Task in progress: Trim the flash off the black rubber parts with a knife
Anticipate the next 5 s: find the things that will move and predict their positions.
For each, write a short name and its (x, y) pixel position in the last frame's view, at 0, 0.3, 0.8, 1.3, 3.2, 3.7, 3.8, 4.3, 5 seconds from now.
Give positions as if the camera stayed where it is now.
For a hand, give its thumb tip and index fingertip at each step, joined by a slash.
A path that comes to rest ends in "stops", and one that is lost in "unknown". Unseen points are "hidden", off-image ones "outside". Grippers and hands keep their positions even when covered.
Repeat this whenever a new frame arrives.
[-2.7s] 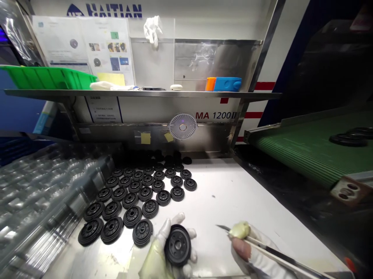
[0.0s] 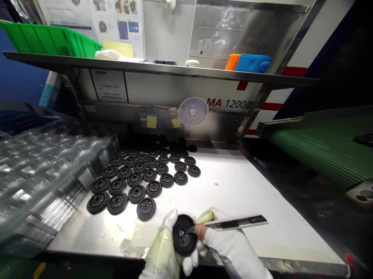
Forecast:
utility knife: (230, 224) (228, 224) (238, 227) (234, 236) outside (286, 188) (270, 191) (203, 206) (195, 215)
black rubber disc: (184, 235) (184, 235) (180, 228) (186, 235) hidden hidden hidden (180, 190) (180, 190)
black rubber disc: (365, 140) (365, 140) (365, 140) (365, 140) (365, 140) (276, 179) (261, 186) (194, 216) (175, 212)
left hand: (177, 208)/(198, 238) (178, 208)/(195, 230) (189, 227)/(183, 211) (200, 239)/(190, 222) unknown
right hand: (197, 222)/(201, 242) (197, 224)/(200, 239) (216, 218)/(215, 223) (208, 227)/(210, 230) (367, 149)/(357, 132) unknown

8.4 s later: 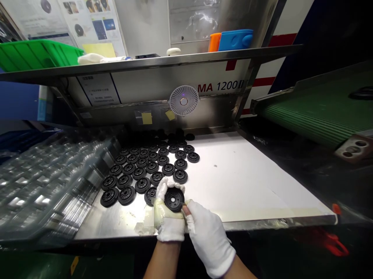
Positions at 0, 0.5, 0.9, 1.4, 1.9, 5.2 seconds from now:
utility knife: (184, 205) (182, 212) (180, 210) (186, 208) (188, 206) hidden
black rubber disc: (174, 199) (171, 200) (173, 199) (174, 201) (176, 200) (208, 145)
black rubber disc: (364, 94) (364, 94) (364, 94) (364, 94) (364, 94) outside
left hand: (167, 183)/(165, 180) (166, 185)/(162, 180) (166, 185)/(163, 179) (168, 182)/(168, 182) (171, 185)/(170, 179) (211, 147)/(212, 140)
right hand: (187, 207)/(185, 215) (187, 212)/(186, 221) (185, 213)/(185, 223) (188, 211)/(188, 220) (191, 210)/(189, 217) outside

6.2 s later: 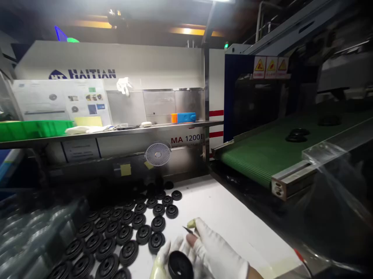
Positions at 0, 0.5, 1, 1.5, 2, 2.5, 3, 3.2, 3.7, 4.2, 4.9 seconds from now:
utility knife: (190, 232) (168, 270) outside outside outside outside outside outside outside stops
black rubber disc: (180, 267) (152, 278) (153, 273) (153, 277) (155, 277) (154, 275) (154, 272) (153, 276) (151, 277) stops
left hand: (169, 239)/(176, 237) (150, 248)/(151, 243) (149, 246)/(150, 246) (151, 247)/(150, 244) (152, 253)/(155, 240) (153, 250)/(155, 239) (149, 248)/(151, 239) (149, 250)/(151, 242) (148, 248)/(147, 245) (147, 249)/(145, 244) (145, 250)/(144, 243)
right hand: (190, 241)/(189, 232) (173, 273)/outside outside outside outside outside outside outside outside outside outside

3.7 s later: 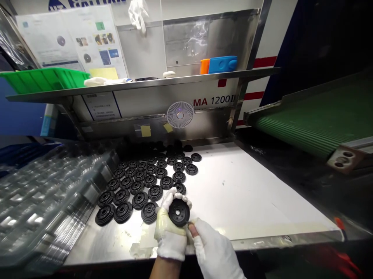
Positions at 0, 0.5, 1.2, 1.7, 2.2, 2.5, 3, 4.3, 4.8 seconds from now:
utility knife: (189, 223) (189, 224) (189, 222) (190, 220) (189, 223) (183, 228) (180, 230) hidden hidden
black rubber disc: (178, 212) (178, 212) (177, 211) (179, 213) (177, 217) (174, 214) (174, 215) (193, 206) (208, 223)
left hand: (175, 193)/(174, 191) (174, 193)/(171, 190) (172, 194)/(171, 189) (174, 196)/(176, 187) (174, 200)/(177, 193) (169, 195)/(168, 192) (168, 195)/(168, 193) (188, 192)/(186, 187) (204, 200)/(216, 203)
right hand: (196, 225)/(194, 231) (195, 229)/(193, 237) (193, 226)/(192, 234) (195, 225)/(193, 229) (193, 228)/(191, 233) (186, 232)/(185, 239) (186, 232)/(187, 242) unknown

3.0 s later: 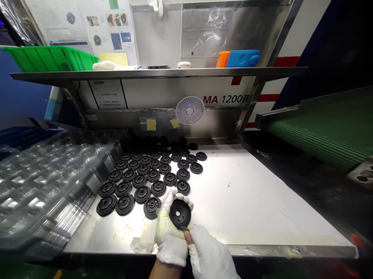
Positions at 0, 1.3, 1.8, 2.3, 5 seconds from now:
utility knife: (185, 229) hidden hidden (277, 235) hidden
black rubber disc: (180, 214) (198, 205) (216, 226) (212, 239) hidden
left hand: (174, 193)/(174, 191) (195, 191)/(192, 185) (213, 201)/(224, 205) (207, 209)/(218, 222) unknown

